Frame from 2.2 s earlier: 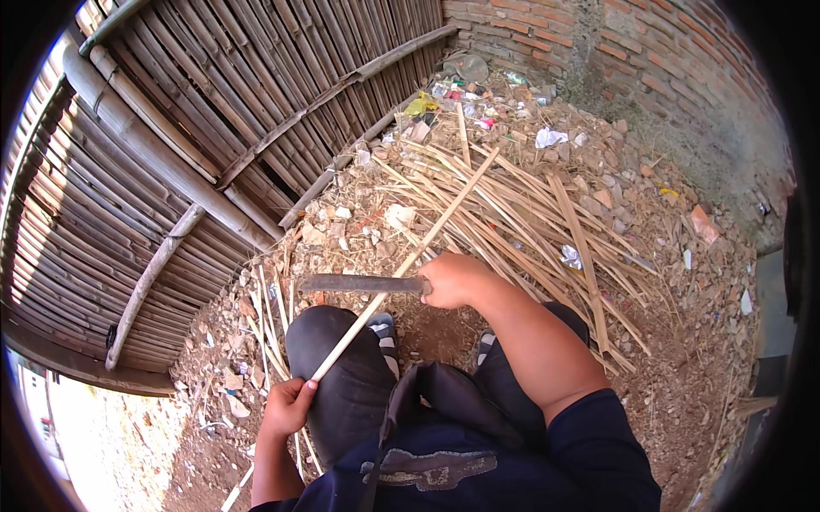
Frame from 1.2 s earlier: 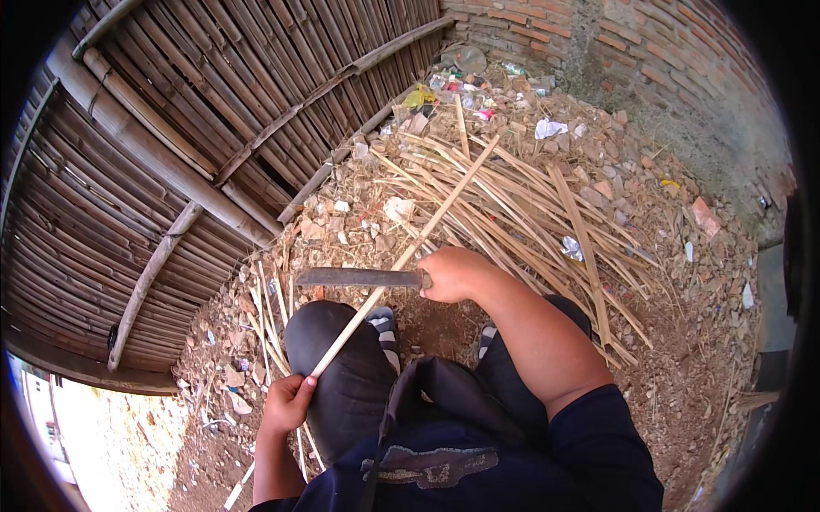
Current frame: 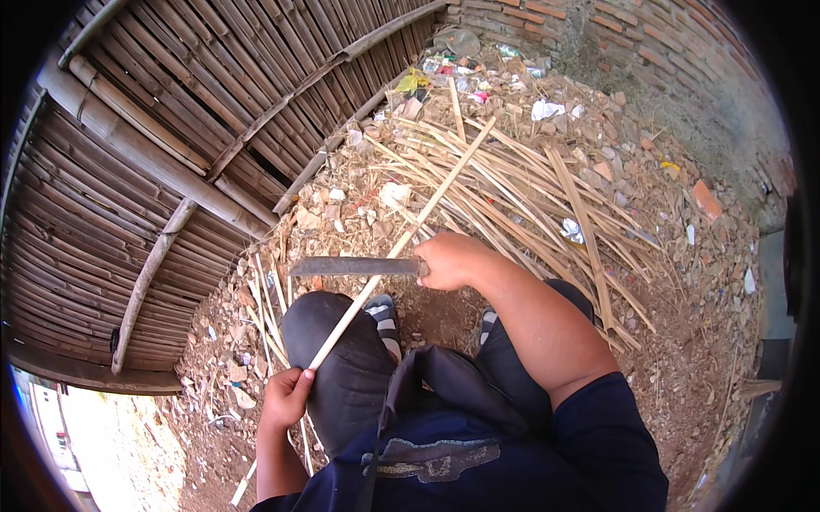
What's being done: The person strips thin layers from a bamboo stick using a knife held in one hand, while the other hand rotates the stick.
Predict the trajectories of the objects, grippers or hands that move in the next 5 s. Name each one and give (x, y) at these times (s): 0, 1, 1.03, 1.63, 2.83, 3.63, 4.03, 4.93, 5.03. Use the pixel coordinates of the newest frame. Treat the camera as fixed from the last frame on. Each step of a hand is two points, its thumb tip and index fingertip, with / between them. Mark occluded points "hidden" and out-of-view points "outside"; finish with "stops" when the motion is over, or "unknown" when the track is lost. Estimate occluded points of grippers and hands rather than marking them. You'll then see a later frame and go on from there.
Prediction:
long dark-bladed knife: (365, 266) (366, 267) (366, 266) (366, 267) (370, 257) (375, 243) (370, 261) stops

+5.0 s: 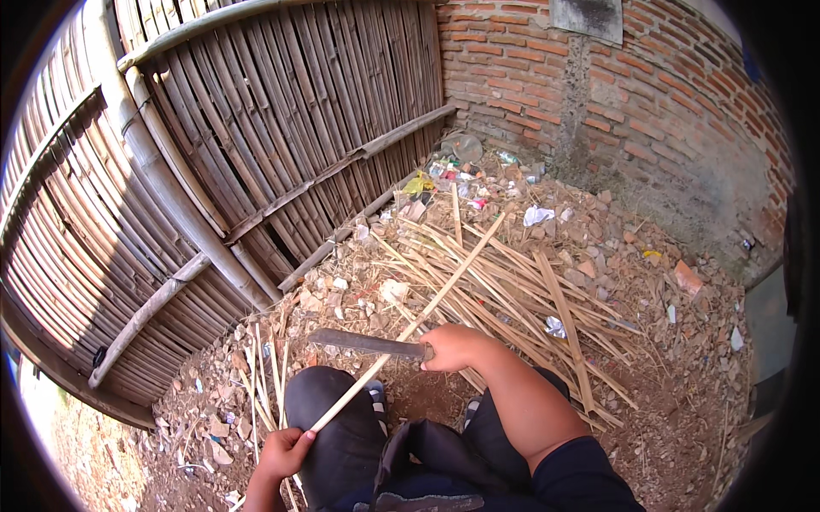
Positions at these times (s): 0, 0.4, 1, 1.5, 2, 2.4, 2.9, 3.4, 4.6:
long dark-bladed knife: (375, 344) (367, 361) stops
right hand: (425, 369)/(425, 352) (417, 379)/(418, 366) stops

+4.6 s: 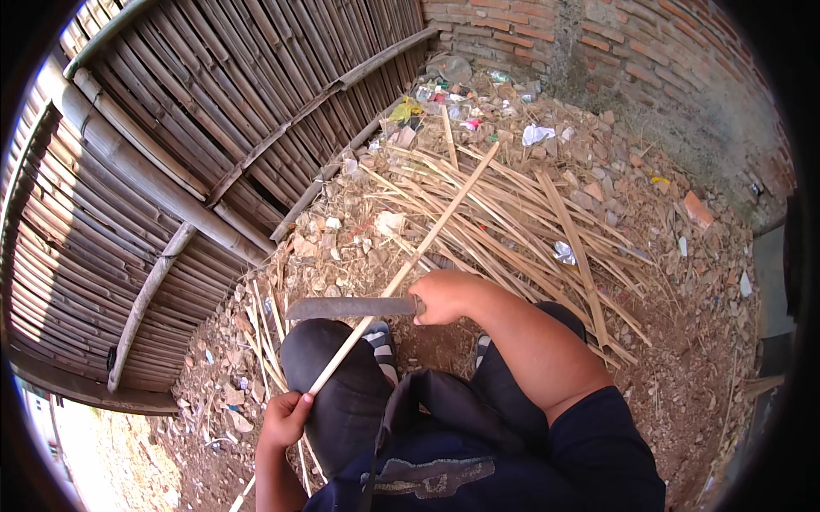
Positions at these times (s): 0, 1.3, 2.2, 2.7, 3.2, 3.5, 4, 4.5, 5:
right hand: (420, 325)/(419, 306) (429, 311)/(430, 298) (422, 315)/(426, 299) stops

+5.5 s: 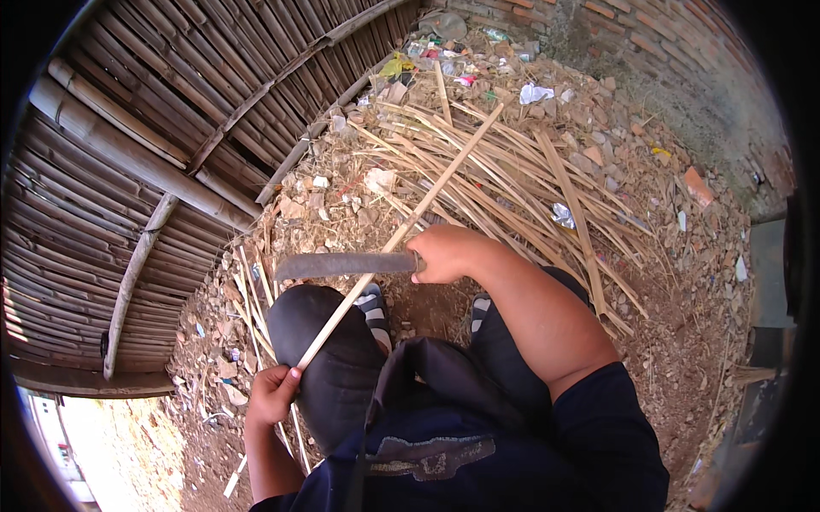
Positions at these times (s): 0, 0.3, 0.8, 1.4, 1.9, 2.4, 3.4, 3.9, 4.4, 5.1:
long dark-bladed knife: (357, 264) (358, 264) (358, 264) (356, 266) (356, 262) (352, 254) (357, 236) (362, 243) stops
right hand: (417, 281)/(418, 262) (417, 281)/(418, 262) (417, 281)/(418, 262) (417, 283)/(419, 264) (422, 282)/(419, 265) (423, 275)/(422, 257) (424, 260)/(420, 247) (424, 264)/(430, 248) stops

